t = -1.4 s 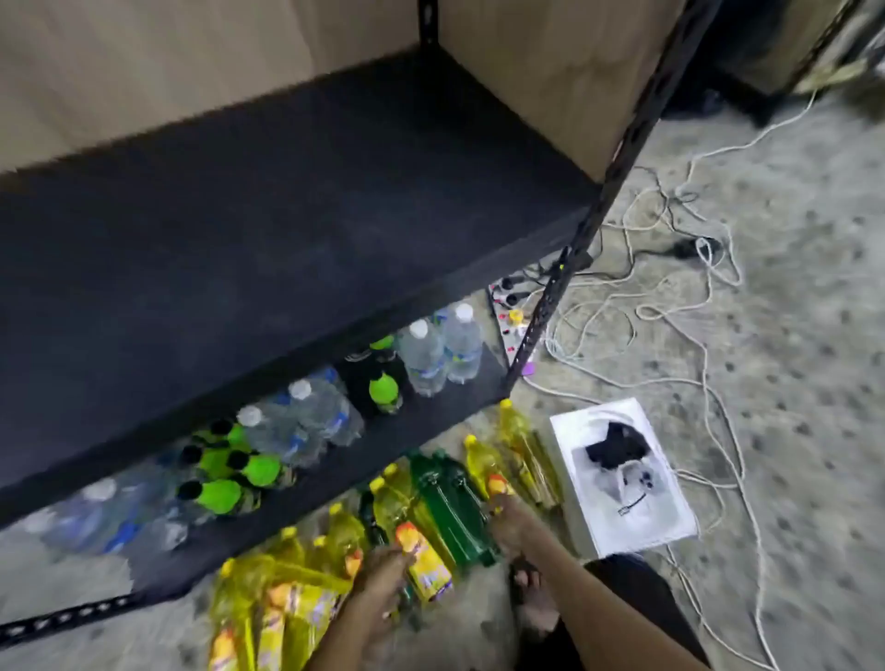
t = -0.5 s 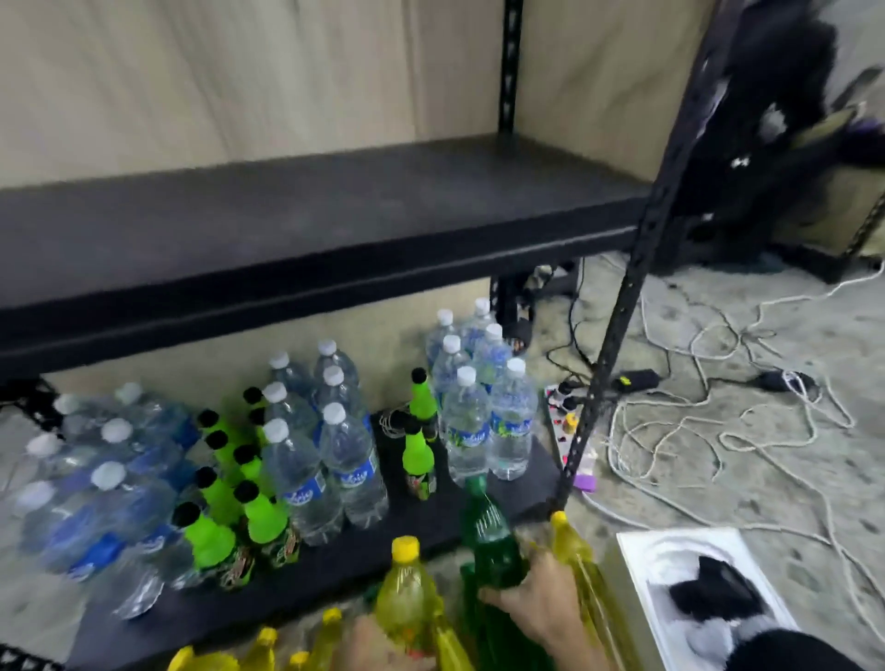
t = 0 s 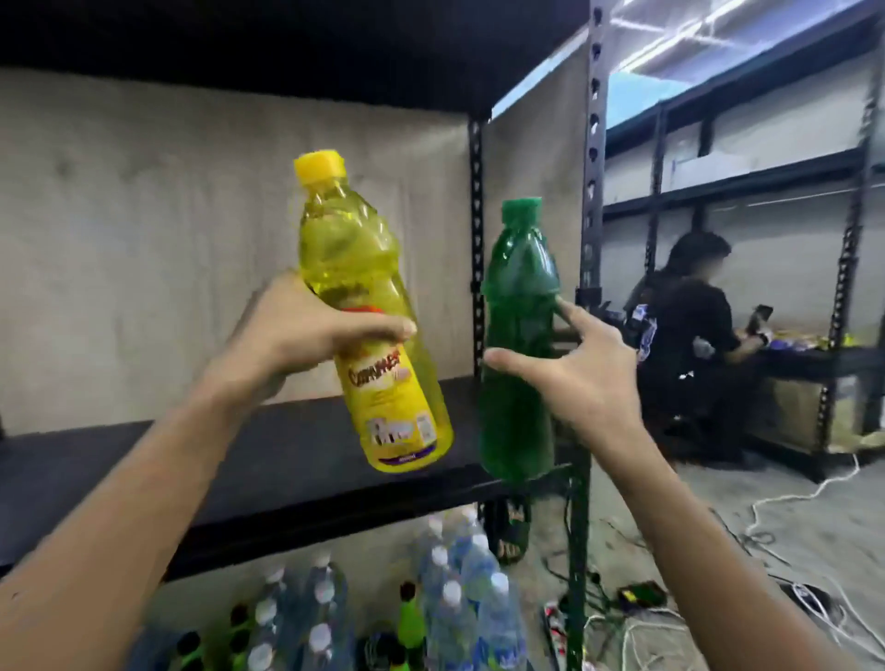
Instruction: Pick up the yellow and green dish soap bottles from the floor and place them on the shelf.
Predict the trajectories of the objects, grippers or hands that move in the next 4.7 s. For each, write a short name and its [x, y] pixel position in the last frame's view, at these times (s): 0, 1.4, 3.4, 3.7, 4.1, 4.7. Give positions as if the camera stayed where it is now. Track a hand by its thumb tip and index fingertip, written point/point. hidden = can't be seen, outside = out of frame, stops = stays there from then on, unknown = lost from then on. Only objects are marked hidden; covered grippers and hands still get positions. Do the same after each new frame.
yellow dish soap bottle: [371, 318] [405, 330] stops
green dish soap bottle: [519, 343] [491, 283] stops
yellow dish soap bottle: outside outside hidden [363, 297] [385, 330] [388, 339]
green dish soap bottle: outside outside hidden [486, 324] [466, 339] [468, 337]
left hand: [413, 337]/[388, 305] [395, 541]/[390, 509] unknown
right hand: [487, 354]/[528, 298] [459, 650]/[458, 633] unknown

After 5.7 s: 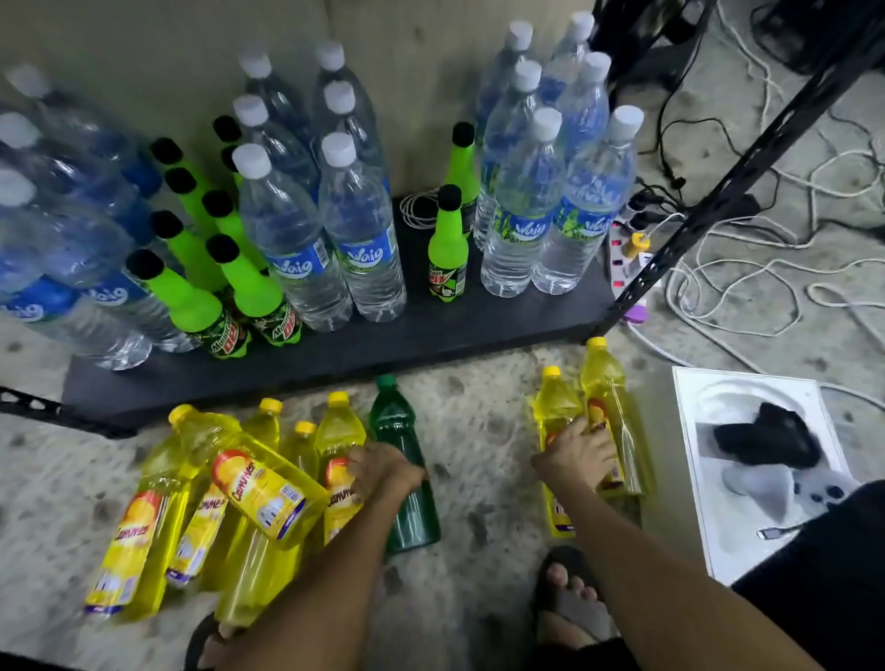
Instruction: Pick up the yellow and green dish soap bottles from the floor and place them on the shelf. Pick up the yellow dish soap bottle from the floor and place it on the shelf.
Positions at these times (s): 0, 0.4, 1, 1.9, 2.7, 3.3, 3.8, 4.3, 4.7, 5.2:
green dish soap bottle: [402, 468] [413, 469] [405, 184] hidden hidden hidden hidden hidden hidden hidden
yellow dish soap bottle: [561, 450] [549, 452] [720, 190] hidden hidden hidden hidden hidden hidden hidden
yellow dish soap bottle: [252, 477] [252, 477] [252, 477] [252, 477] [252, 477] [247, 473] [188, 303] outside hidden outside
yellow dish soap bottle: [340, 468] [340, 468] [340, 468] [340, 468] [340, 468] [343, 485] [349, 361] outside hidden hidden
left hand: [430, 473]/[368, 452] [445, 475]/[387, 450] [526, 327]/[432, 93] unknown
right hand: [542, 455]/[584, 425] [537, 451]/[578, 424] [665, 248]/[789, 100] unknown

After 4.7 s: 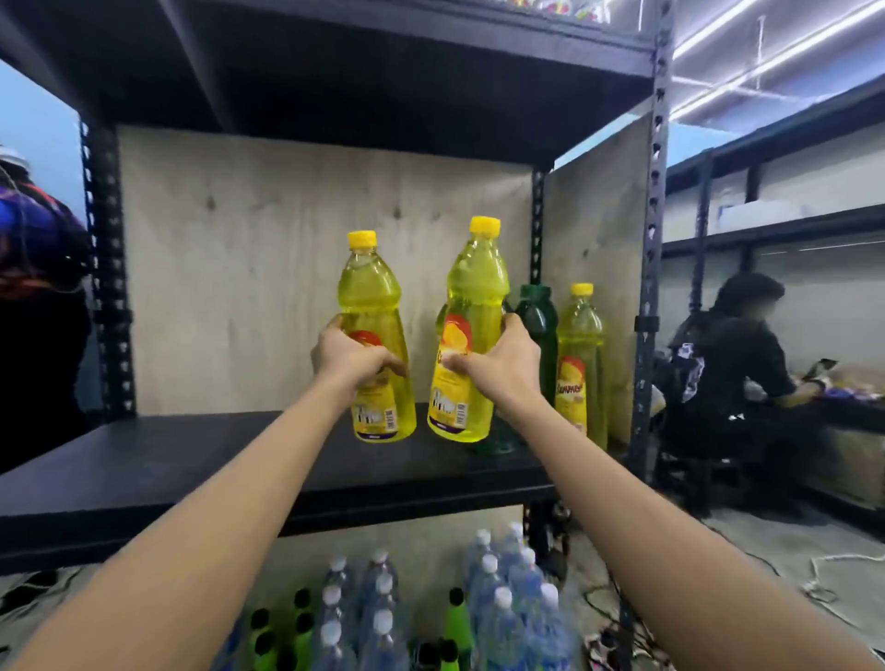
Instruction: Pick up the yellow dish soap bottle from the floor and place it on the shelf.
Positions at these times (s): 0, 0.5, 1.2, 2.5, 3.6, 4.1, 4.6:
yellow dish soap bottle: [373, 339] [388, 368] [393, 343] stops
yellow dish soap bottle: [470, 332] [442, 374] [448, 369] stops
yellow dish soap bottle: outside outside outside outside [334, 329] [366, 355] [355, 347]
yellow dish soap bottle: outside outside outside outside [372, 355] [391, 374] [391, 370]
left hand: [418, 367]/[371, 323] [419, 391]/[386, 351] outside/[212, 657] outside [356, 333]/[333, 317] [374, 354]/[365, 347] [314, 447]/[316, 403]
right hand: [439, 356]/[481, 330] [422, 387]/[461, 367] outside outside [339, 351]/[383, 345] [362, 366]/[408, 357] [428, 443]/[455, 414]

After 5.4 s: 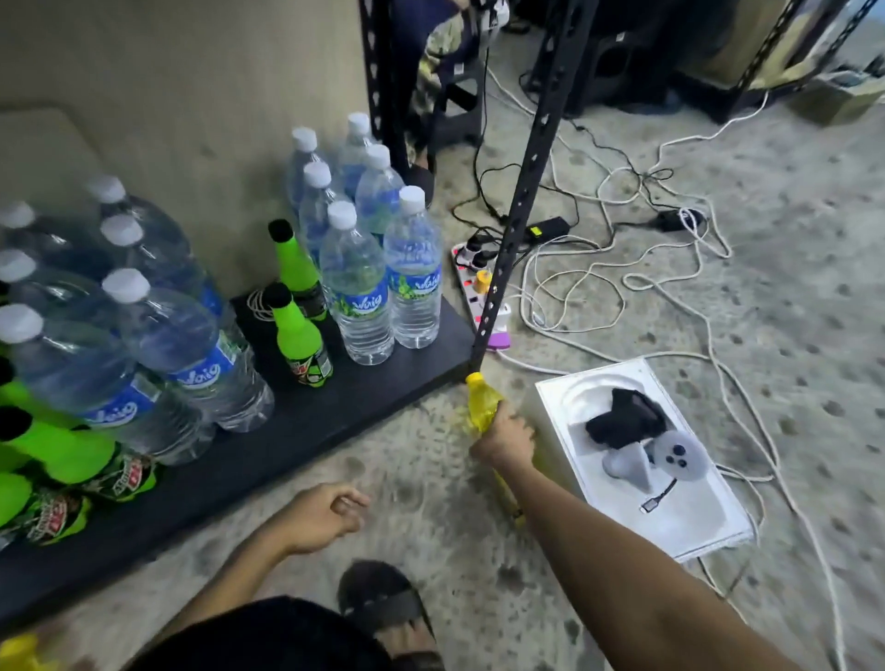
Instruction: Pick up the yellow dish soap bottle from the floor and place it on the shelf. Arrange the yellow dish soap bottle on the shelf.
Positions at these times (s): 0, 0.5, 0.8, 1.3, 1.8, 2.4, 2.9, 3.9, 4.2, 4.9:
yellow dish soap bottle: [498, 443] [461, 460] [327, 530] [176, 580] [66, 585] hidden hidden hidden hidden hidden
yellow dish soap bottle: [19, 654] [19, 654] [19, 654] outside outside hidden hidden hidden hidden hidden
left hand: [351, 525]/[363, 512] [252, 558]/[275, 539] outside outside outside unknown
right hand: [474, 446]/[506, 406] [444, 462]/[463, 434] [320, 555]/[312, 499] [166, 606]/[159, 554] [43, 640]/[33, 561] unknown

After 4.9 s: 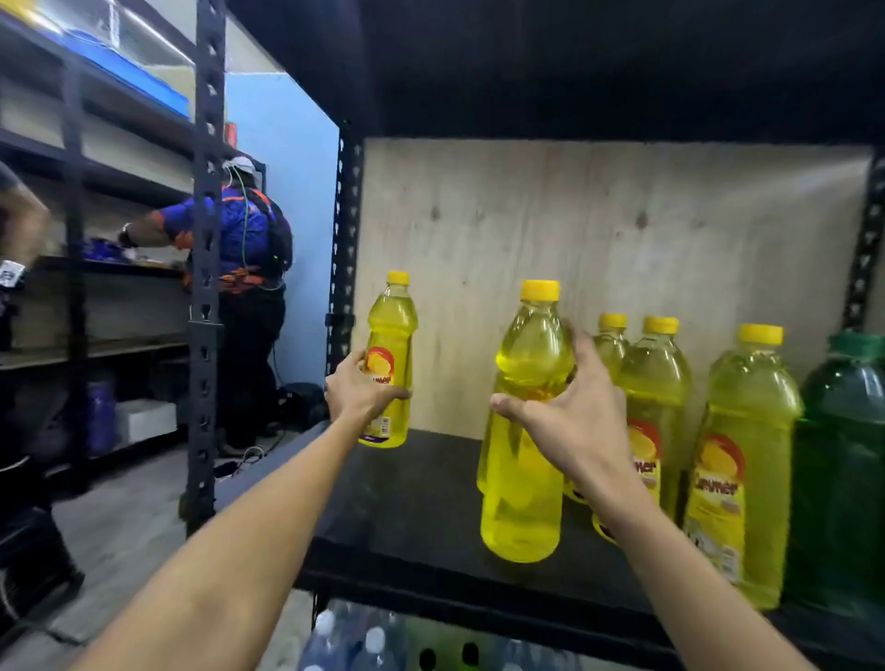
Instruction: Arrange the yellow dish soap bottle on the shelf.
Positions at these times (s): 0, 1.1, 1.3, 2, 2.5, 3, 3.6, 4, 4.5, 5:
yellow dish soap bottle: [528, 422] [429, 374] [403, 360] [368, 377] [376, 386] stops
yellow dish soap bottle: [387, 362] [407, 370] stops
yellow dish soap bottle: [485, 463] [485, 463] [485, 463] [485, 463] [485, 463] [493, 392] [311, 395] [320, 396] [336, 401] [336, 401]
left hand: [419, 385]/[374, 353] [433, 483]/[429, 417] [430, 446]/[394, 398] [405, 426]/[357, 403] [453, 421]/[389, 359] [529, 466]/[479, 431] [351, 478]/[318, 428] [343, 502]/[279, 404] [659, 510]/[640, 464] [785, 571]/[683, 474]
right hand: [491, 395]/[555, 317] [426, 352]/[436, 303] [391, 319]/[423, 279] [356, 338]/[377, 311] [488, 312]/[513, 276] [463, 343]/[509, 325] [275, 339]/[338, 324] [302, 356]/[372, 311] [713, 353]/[758, 300] [712, 399]/[770, 351]

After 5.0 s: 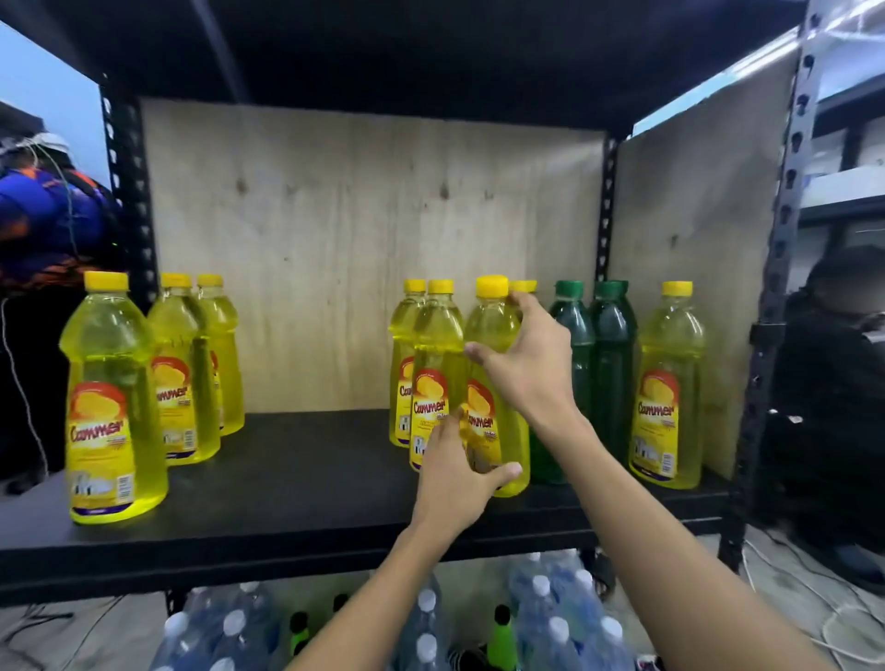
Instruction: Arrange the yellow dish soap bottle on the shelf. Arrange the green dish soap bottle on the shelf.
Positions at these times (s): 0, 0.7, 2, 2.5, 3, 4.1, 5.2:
yellow dish soap bottle: [437, 374] [437, 374] [437, 379] [321, 365] [284, 372] stops
yellow dish soap bottle: [494, 387] [298, 341] [289, 337] stops
yellow dish soap bottle: [408, 362] [408, 362] [408, 362] [408, 362] [408, 362] [346, 389] [253, 405]
left hand: [523, 465]/[466, 409] [341, 390]/[279, 349] [462, 453]/[413, 405] [344, 425]/[291, 382] [307, 435]/[247, 389] [386, 446]/[331, 407] [497, 461]/[499, 419]
right hand: [460, 345]/[502, 302] [290, 313]/[308, 274] [417, 358]/[459, 322] [303, 350]/[341, 308] [268, 361]/[313, 315] [317, 357]/[354, 339] [552, 327]/[597, 295]

